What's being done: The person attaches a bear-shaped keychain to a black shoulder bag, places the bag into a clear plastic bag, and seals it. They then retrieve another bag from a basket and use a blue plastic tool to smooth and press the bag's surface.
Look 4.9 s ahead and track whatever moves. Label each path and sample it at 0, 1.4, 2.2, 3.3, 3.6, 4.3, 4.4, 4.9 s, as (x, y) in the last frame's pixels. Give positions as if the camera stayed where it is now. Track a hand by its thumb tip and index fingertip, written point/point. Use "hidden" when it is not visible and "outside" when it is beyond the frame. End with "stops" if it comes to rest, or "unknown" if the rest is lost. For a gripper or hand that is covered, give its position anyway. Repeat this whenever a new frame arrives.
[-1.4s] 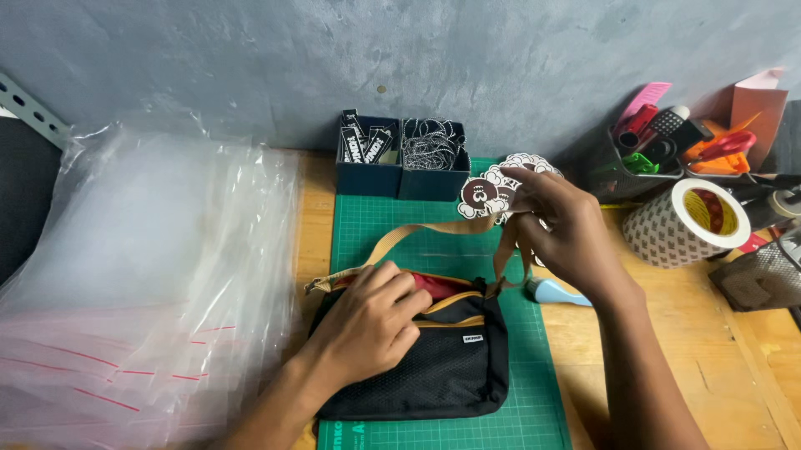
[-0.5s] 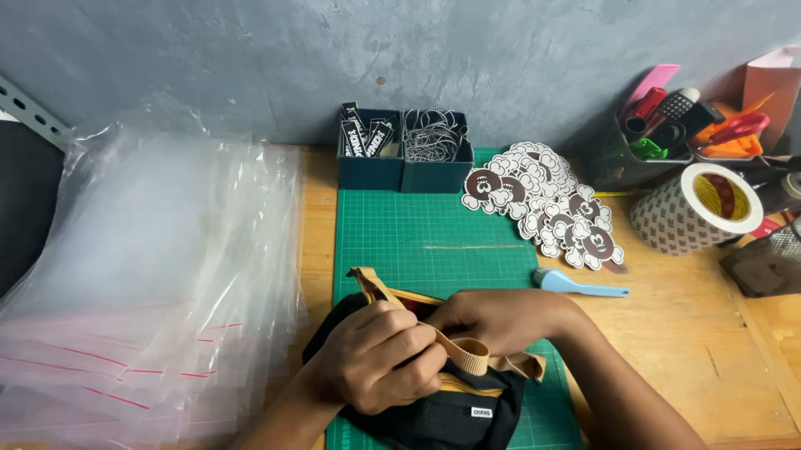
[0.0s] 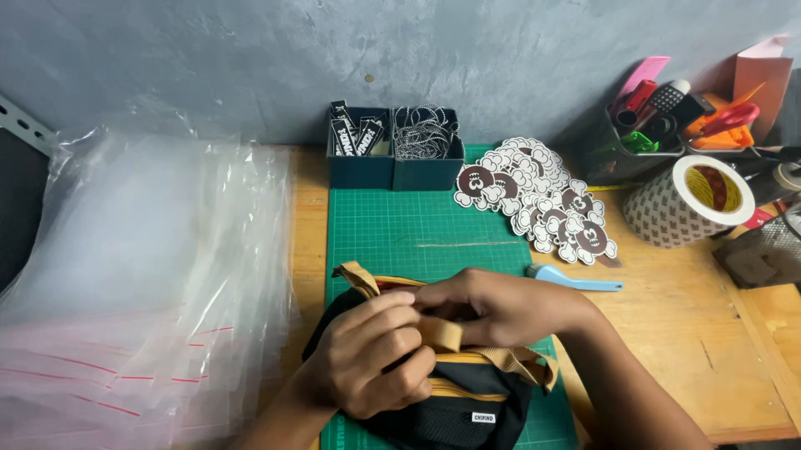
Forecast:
black shoulder bag with tan zippers: (436, 381) (414, 328) (419, 329) (419, 328) (418, 329) (420, 322) (423, 317) (417, 322)
left hand: (425, 384)/(429, 355) (364, 254)/(361, 275) (352, 243)/(342, 260) (368, 254)/(361, 273) (374, 253)/(363, 271) (369, 248)/(374, 260) (352, 238)/(369, 234) (344, 258)/(339, 249)
right hand: (424, 337)/(422, 342) (477, 275)/(460, 240) (448, 271)/(439, 252) (456, 271)/(462, 268) (452, 273)/(466, 276) (457, 267)/(459, 257) (460, 264)/(460, 256) (381, 305)/(388, 241)

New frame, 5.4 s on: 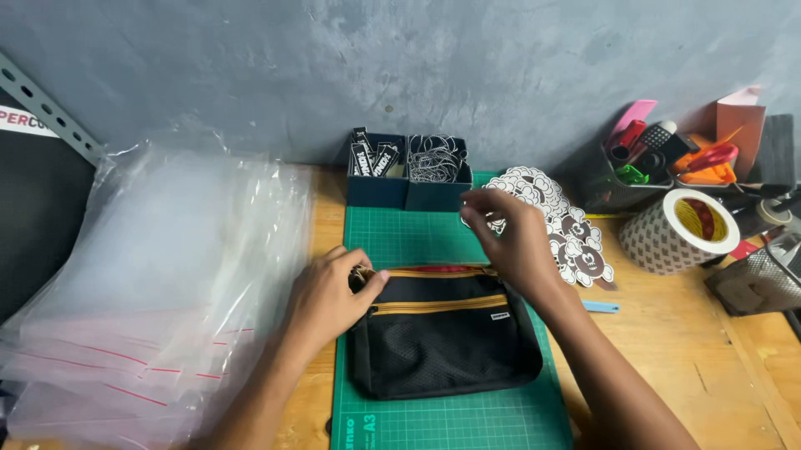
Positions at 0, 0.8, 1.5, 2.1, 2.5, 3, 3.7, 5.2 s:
small metal ball chain: hidden hidden (490, 140) (400, 275) (385, 269) (386, 268) (394, 274) (401, 272)
left hand: (381, 277)/(371, 276) (360, 251)/(352, 271) (370, 253)/(377, 254) (381, 269)/(383, 251) (374, 270)/(392, 242) (377, 265)/(381, 263) (387, 278)/(381, 291) (408, 274)/(414, 266)
right hand: (459, 215)/(460, 200) (441, 156)/(434, 148) (493, 133)/(494, 138) (419, 274)/(419, 274) (400, 273)/(401, 271) (400, 272)/(399, 268) (403, 273)/(393, 267) (489, 204)/(495, 165)

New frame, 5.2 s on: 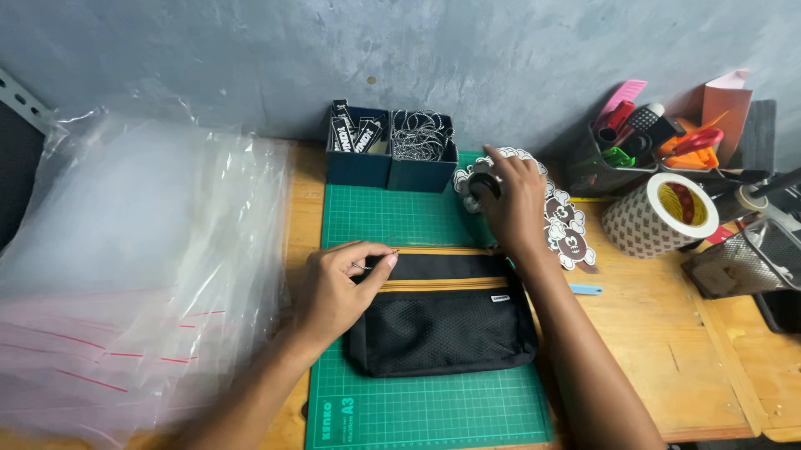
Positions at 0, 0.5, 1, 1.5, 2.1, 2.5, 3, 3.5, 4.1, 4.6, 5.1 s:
brown and white bear-shaped keychain tag: (483, 188) (419, 238) (414, 239) (410, 240) (391, 262) (387, 270) (381, 280) (385, 274) stops
small metal ball chain: (386, 257) (388, 248) (391, 248) (390, 246) (377, 251) (375, 254) (365, 250) (381, 244) (381, 247) (380, 248) (386, 250)
left hand: (393, 260)/(399, 252) (384, 248)/(391, 248) (385, 249)/(394, 250) (387, 249)/(395, 246) (375, 254)/(375, 266) (371, 259)/(369, 270) (339, 248)/(363, 234) (368, 244)/(380, 219) (379, 254)/(386, 212) (383, 260)/(381, 201) (377, 249)/(384, 224)
right hand: (477, 189)/(485, 148) (420, 231)/(415, 204) (416, 232)/(410, 210) (411, 233)/(413, 212) (387, 263)/(376, 244) (380, 260)/(383, 261) (388, 262)/(394, 262) (393, 246)/(396, 245) (389, 247)/(387, 243) (387, 255)/(380, 249) (400, 248)/(396, 246)

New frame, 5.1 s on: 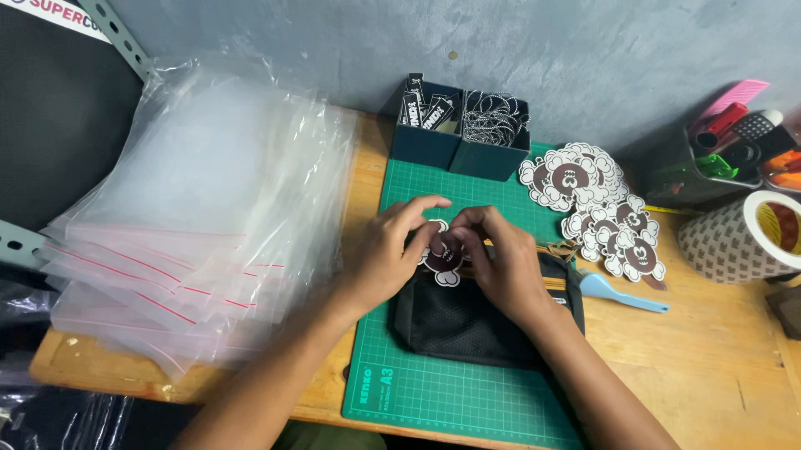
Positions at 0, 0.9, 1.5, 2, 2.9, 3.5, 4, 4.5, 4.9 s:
brown and white bear-shaped keychain tag: (444, 254) (438, 269) (432, 269) (428, 265) (422, 262) (423, 261) (422, 261) (428, 262) (431, 264)
small metal ball chain: (446, 230) (445, 231) (436, 231) (426, 226) (423, 228) (419, 227) (416, 228) (422, 231) (424, 232)
left hand: (436, 228)/(448, 204) (442, 230)/(448, 233) (431, 238)/(422, 238) (423, 232)/(411, 232) (419, 223)/(413, 232) (416, 220)/(415, 228) (413, 227)/(417, 229) (411, 234)/(417, 231) (414, 234)/(417, 229)
right hand: (459, 230)/(456, 228) (448, 227)/(447, 220) (437, 233)/(437, 231) (430, 227)/(428, 224) (429, 224)/(425, 231) (424, 230)/(423, 223) (420, 233)/(420, 227) (422, 241)/(428, 229) (425, 234)/(428, 229)

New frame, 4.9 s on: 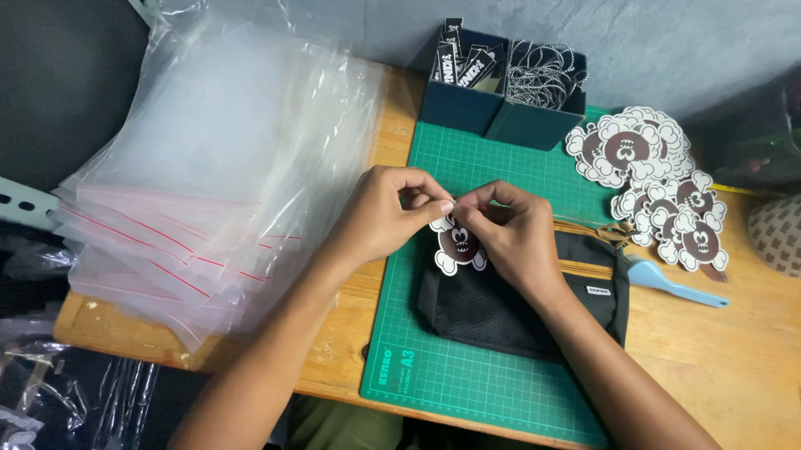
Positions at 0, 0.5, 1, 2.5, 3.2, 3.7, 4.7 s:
small metal ball chain: (454, 206) (456, 206) (456, 203) (453, 202) (448, 199) (457, 193) (465, 194)
left hand: (443, 209)/(446, 203) (449, 205)/(443, 206) (449, 204)/(444, 204) (445, 198)/(457, 192) (440, 193)/(450, 186) (446, 211)/(459, 166) (456, 202)/(460, 201)
right hand: (455, 209)/(458, 203) (464, 210)/(460, 205) (464, 211)/(460, 207) (457, 204)/(456, 200) (446, 210)/(449, 202) (451, 203)/(455, 198) (476, 190)/(470, 189)

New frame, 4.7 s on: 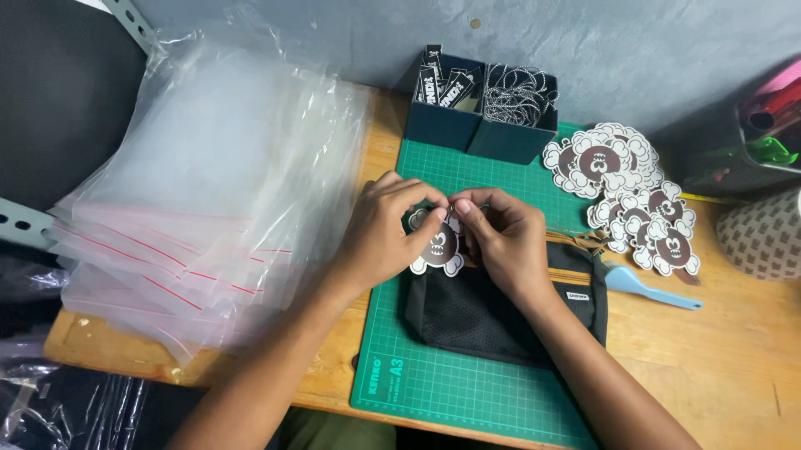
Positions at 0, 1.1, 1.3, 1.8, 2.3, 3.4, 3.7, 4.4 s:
clear plastic zip bag: hidden hidden hidden hidden (192, 186) (171, 161) (226, 166) (394, 186)
left hand: (440, 213)/(444, 212) (449, 217)/(448, 218) (449, 218)/(447, 217) (436, 211)/(449, 207) (403, 182)/(397, 184) (192, 216)/(197, 203) (291, 213)/(293, 221) (433, 187)/(426, 186)
right hand: (460, 202)/(454, 202) (464, 208)/(461, 206) (463, 209)/(463, 205) (456, 241)/(454, 214) (436, 202)/(427, 167) (228, 184)/(218, 183) (312, 188)/(304, 178) (490, 213)/(493, 202)

